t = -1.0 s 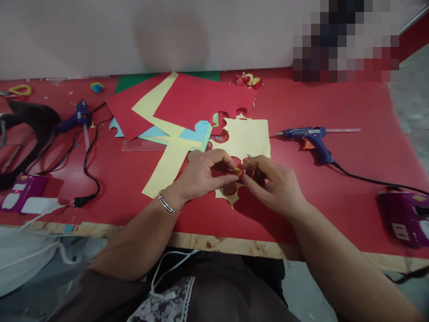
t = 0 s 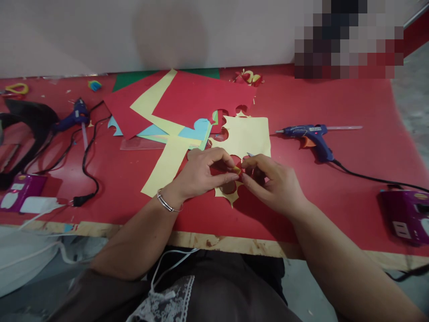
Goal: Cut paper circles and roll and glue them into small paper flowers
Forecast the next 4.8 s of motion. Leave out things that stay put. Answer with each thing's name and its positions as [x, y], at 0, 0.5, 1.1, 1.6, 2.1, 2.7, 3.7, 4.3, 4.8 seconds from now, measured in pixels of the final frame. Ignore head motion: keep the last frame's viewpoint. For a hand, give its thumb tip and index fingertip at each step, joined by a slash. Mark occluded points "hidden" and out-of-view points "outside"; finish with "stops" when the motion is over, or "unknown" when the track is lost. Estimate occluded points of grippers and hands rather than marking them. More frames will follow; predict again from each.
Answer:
left hand: [241, 177]/[234, 171] [239, 177]/[235, 170] [240, 178]/[234, 171] [236, 174]/[235, 174] [234, 171]/[235, 174] [232, 174]/[235, 175] [230, 173]/[234, 179] [230, 170]/[231, 174] [233, 168]/[230, 171]

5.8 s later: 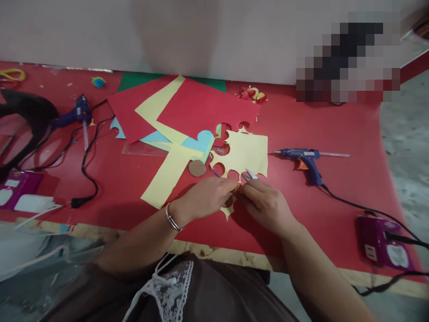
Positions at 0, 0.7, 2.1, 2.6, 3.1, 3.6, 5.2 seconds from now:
blue hot glue gun: [305, 158] [302, 157] [270, 159] [271, 159] [271, 158] [272, 157] [301, 154]
small red paper flower: [238, 188] [236, 166] [236, 170] [236, 170] [235, 170] [235, 170] [223, 161]
left hand: [230, 192]/[227, 200] [230, 169]/[230, 171] [230, 173]/[230, 177] [229, 173]/[231, 176] [229, 173]/[231, 176] [229, 172]/[230, 175] [224, 162]/[218, 162]
right hand: [246, 193]/[242, 201] [297, 164]/[307, 164] [271, 173]/[281, 171] [270, 173]/[281, 173] [272, 172]/[283, 175] [273, 172]/[284, 177] [297, 167]/[308, 169]

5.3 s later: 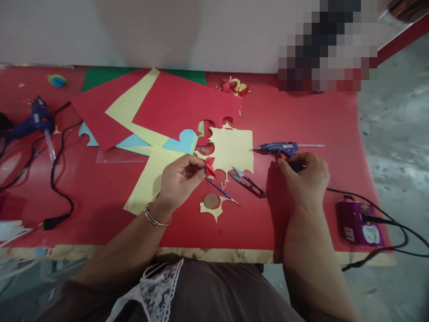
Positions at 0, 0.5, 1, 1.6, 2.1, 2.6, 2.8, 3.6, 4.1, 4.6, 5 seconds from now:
small red paper flower: [210, 166] [216, 172] [218, 174] [225, 178] [227, 180] [227, 179] [227, 178] [227, 180] [226, 184] stops
small yellow paper curl: [223, 185] [226, 182] [230, 179] [233, 179] [232, 179] [232, 179] [230, 179] [231, 179] [229, 180] stops
left hand: [209, 169]/[204, 169] [208, 175]/[210, 177] [213, 177]/[212, 180] [221, 181]/[220, 185] [223, 184]/[222, 189] [224, 183]/[222, 189] [224, 181]/[223, 187] [224, 183]/[223, 186] [223, 185]/[222, 189] [224, 187]/[222, 190] [224, 187]/[221, 192]
right hand: [279, 160]/[292, 163] [227, 183]/[223, 182] [234, 180]/[232, 182] [234, 178]/[236, 179] [232, 177]/[234, 178] [231, 178]/[233, 180] [231, 178]/[233, 180] [229, 180]/[231, 179] [228, 183]/[229, 181] stops

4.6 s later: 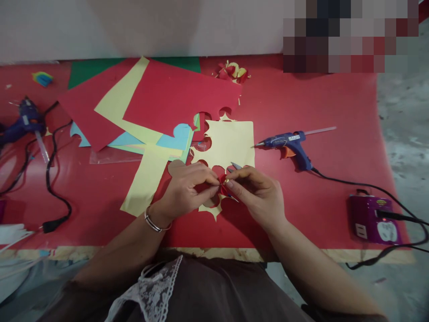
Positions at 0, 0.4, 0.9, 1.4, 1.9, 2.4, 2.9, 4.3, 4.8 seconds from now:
blue hot glue gun: [291, 142] [291, 142] [291, 142] [291, 142] [291, 142] [291, 142] [291, 142] [273, 143] [264, 167]
small red paper flower: [223, 182] [223, 183] [221, 176] [217, 172] [220, 155] hidden hidden hidden hidden
long clear glue stick: hidden hidden hidden hidden hidden hidden hidden [343, 120] [340, 156]
left hand: [221, 185]/[219, 189] [221, 185]/[218, 192] [219, 179]/[216, 183] [215, 174]/[213, 177] [214, 162]/[218, 159] unknown
right hand: [225, 182]/[227, 181] [226, 182]/[226, 182] [225, 183]/[226, 174] [225, 181]/[225, 178] [238, 173]/[235, 173] [260, 163]/[258, 165] [274, 157]/[271, 160] [271, 165]/[283, 153] [301, 173]/[301, 162]

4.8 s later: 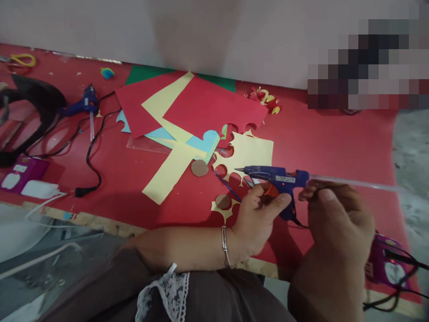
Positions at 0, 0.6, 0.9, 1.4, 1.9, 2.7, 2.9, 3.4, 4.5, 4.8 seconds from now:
blue hot glue gun: [283, 181] [273, 214] [273, 223] [274, 224] [273, 224] [272, 224] [272, 223] [271, 223] [274, 219] [273, 218]
long clear glue stick: [355, 182] [344, 204] [339, 215] [335, 219] [331, 218] [329, 217] [329, 217] [329, 217] [338, 220] [336, 217]
left hand: [297, 192]/[288, 193] [296, 230]/[290, 232] [291, 244]/[289, 241] [294, 254]/[288, 244] [290, 251]/[287, 245] [291, 250]/[285, 247] [290, 249]/[284, 246] [287, 247]/[283, 246] [290, 249]/[285, 247] [290, 251]/[283, 246]
right hand: [318, 190]/[318, 183] [315, 200]/[315, 204] [312, 210]/[311, 212] [311, 211]/[310, 211] [308, 210]/[308, 210] [308, 208]/[303, 211] [307, 208]/[304, 210] [304, 208]/[303, 211] [327, 213]/[310, 215] [313, 209]/[304, 220]

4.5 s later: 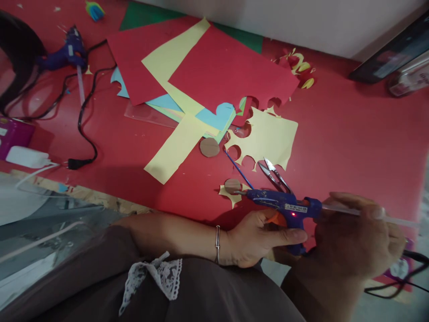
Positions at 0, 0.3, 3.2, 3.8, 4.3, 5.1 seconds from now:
blue hot glue gun: [292, 208] [291, 208] [297, 201] [358, 177] [344, 174] [345, 173]
small brown cardboard disc: [233, 186] [233, 186] [231, 185] [227, 180] stops
spiky yellow paper scrap: [234, 199] [234, 199] [234, 199] [234, 199] [234, 199] [238, 188]
long clear glue stick: [373, 216] [371, 213] [396, 231] outside [409, 213] [373, 211]
left hand: [319, 244]/[301, 238] [321, 247]/[300, 237] [226, 189]/[229, 184] [226, 185]/[227, 182] [221, 182]/[227, 177] [223, 174]/[227, 174]
right hand: [361, 208]/[335, 207] [340, 201]/[327, 213] [291, 213]/[305, 211] [359, 187]/[352, 198] [354, 192]/[351, 197] [247, 187]/[247, 192]

